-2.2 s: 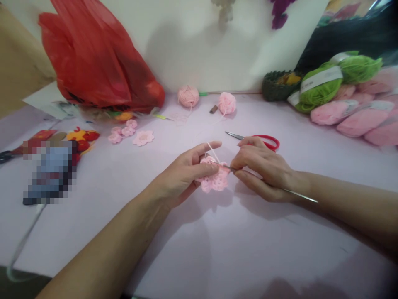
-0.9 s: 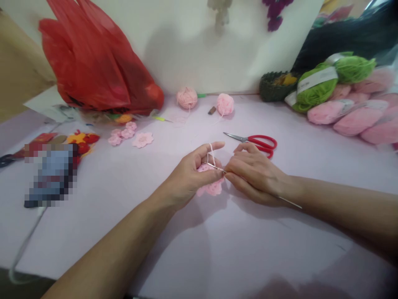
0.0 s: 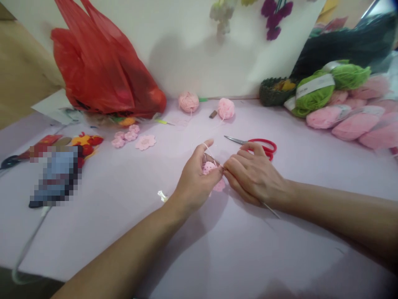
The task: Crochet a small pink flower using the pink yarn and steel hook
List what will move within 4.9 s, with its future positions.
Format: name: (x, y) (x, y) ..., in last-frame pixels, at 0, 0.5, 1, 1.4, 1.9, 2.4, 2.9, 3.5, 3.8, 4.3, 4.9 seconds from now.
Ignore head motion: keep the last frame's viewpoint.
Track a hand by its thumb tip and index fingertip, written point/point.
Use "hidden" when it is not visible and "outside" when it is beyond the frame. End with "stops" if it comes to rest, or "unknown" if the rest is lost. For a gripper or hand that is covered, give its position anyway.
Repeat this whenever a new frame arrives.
steel crochet hook: (241, 186) (245, 184) (241, 179) (248, 182) (249, 182) (250, 181) (255, 180) (251, 177) (251, 173) (251, 173) (257, 176)
unfinished pink crochet flower: (213, 176) (212, 175) (215, 175) (209, 179) (201, 175) (196, 172) (198, 175) (208, 180) (211, 176) (211, 176) (205, 174)
left hand: (228, 166)/(215, 142) (227, 165)/(213, 141) (228, 161)/(217, 143) (225, 170)/(222, 147) (216, 164)/(213, 145) (213, 163)/(208, 143) (215, 168)/(219, 147) (227, 172)/(223, 149) (220, 166)/(218, 145) (219, 166)/(218, 144) (214, 169)/(216, 147)
right hand: (227, 172)/(231, 177) (227, 173)/(230, 178) (226, 165)/(230, 170) (231, 174)/(233, 177) (233, 173)/(236, 178) (234, 174)/(236, 179) (238, 174)/(239, 184) (232, 172)/(222, 170) (236, 169)/(219, 164) (237, 170)/(219, 165) (239, 175)/(218, 171)

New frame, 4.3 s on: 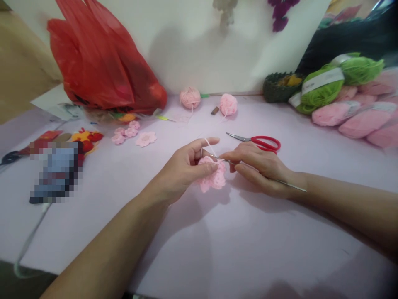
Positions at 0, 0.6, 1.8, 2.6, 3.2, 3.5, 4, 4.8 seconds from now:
steel crochet hook: (255, 171) (261, 174) (259, 186) (245, 183) (261, 188) (267, 187) (256, 191) (274, 169)
unfinished pink crochet flower: (212, 174) (207, 172) (206, 169) (216, 172) (206, 172) (206, 171) stops
left hand: (221, 163)/(219, 140) (216, 166)/(218, 144) (213, 165)/(215, 148) (228, 159)/(211, 138) (218, 165)/(213, 141) (220, 166)/(217, 144) (222, 163)/(214, 140) (218, 166)/(222, 144)
right hand: (240, 167)/(221, 163) (242, 173)/(220, 168) (236, 176)/(223, 173) (233, 167)/(237, 174) (235, 175)/(241, 182) (239, 176)/(244, 185) (234, 174)/(244, 182) (241, 168)/(247, 183)

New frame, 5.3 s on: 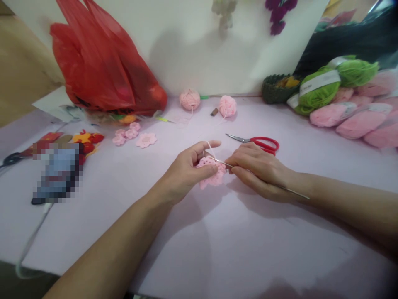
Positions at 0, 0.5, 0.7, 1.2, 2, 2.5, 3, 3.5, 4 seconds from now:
steel crochet hook: (257, 177) (256, 183) (250, 187) (244, 180) (251, 185) (255, 184) (255, 180) (255, 171) (254, 174)
unfinished pink crochet flower: (211, 172) (210, 178) (210, 175) (215, 175) (207, 176) (199, 172) (209, 180) (214, 177) (216, 179)
left hand: (224, 165)/(221, 143) (227, 167)/(224, 145) (225, 166)/(219, 142) (230, 162)/(220, 144) (224, 168)/(208, 141) (216, 164)/(206, 140) (226, 172)/(224, 148) (229, 170)/(216, 141) (228, 173)/(208, 136)
right hand: (236, 171)/(227, 175) (235, 174)/(229, 181) (232, 174)/(232, 180) (229, 167)/(234, 173) (232, 174)/(236, 178) (235, 174)/(239, 180) (238, 171)/(238, 181) (235, 163)/(228, 169) (233, 169)/(217, 167)

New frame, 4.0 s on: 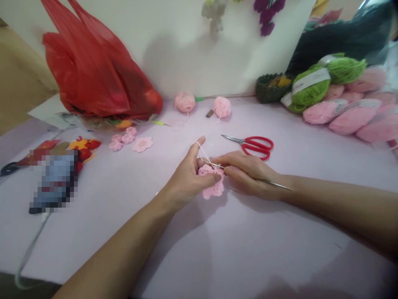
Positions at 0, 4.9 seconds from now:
steel crochet hook: (248, 174) (258, 155)
unfinished pink crochet flower: (211, 181) (230, 169)
right hand: (227, 170)/(211, 169) (234, 149)/(229, 157)

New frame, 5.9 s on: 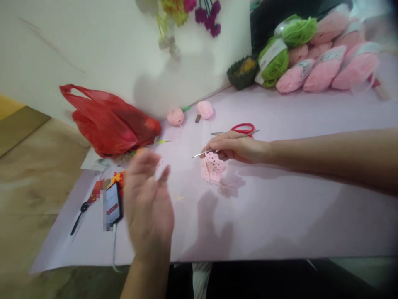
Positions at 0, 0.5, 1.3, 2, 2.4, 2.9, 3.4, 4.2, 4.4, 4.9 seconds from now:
steel crochet hook: (226, 144) (228, 144) (229, 144) (229, 144) (229, 151) (228, 149) (228, 152) (230, 160) stops
unfinished pink crochet flower: (213, 167) (211, 167) (212, 167) (214, 169) (213, 172) (208, 163) (208, 166) (207, 174) (205, 173) (205, 170)
left hand: (163, 169)/(164, 156) (185, 161)/(203, 160) (169, 166)/(164, 157) (138, 156)/(176, 144) (159, 142)/(186, 125) (192, 157)/(200, 165) (205, 160)/(205, 146) (210, 167)/(206, 150) (210, 166)/(205, 151) (207, 164)/(206, 152)
right hand: (211, 147)/(205, 157) (209, 148)/(203, 157) (209, 148)/(205, 159) (209, 150)/(205, 161) (209, 155)/(208, 167) (209, 150)/(205, 159) (210, 154)/(202, 161) (212, 161)/(210, 165) stops

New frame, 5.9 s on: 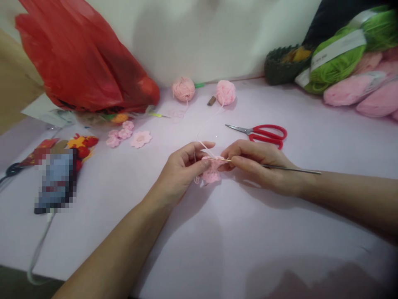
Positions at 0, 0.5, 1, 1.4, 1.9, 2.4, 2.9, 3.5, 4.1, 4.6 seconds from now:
steel crochet hook: (266, 166) (269, 167) (270, 170) (268, 171) (271, 176) (269, 175) (268, 175) (267, 175) (269, 177) (263, 181)
unfinished pink crochet flower: (212, 169) (211, 168) (211, 167) (212, 166) (211, 165) (211, 164) (211, 165) (211, 164) (213, 163) (207, 161)
right hand: (232, 159)/(226, 167) (233, 158)/(226, 168) (234, 160)/(225, 168) (235, 160)/(226, 167) (238, 164)/(224, 166) (237, 162)/(226, 166) (238, 164)/(225, 166) (237, 164)/(224, 167) (238, 164)/(226, 166) (235, 170)/(225, 170)

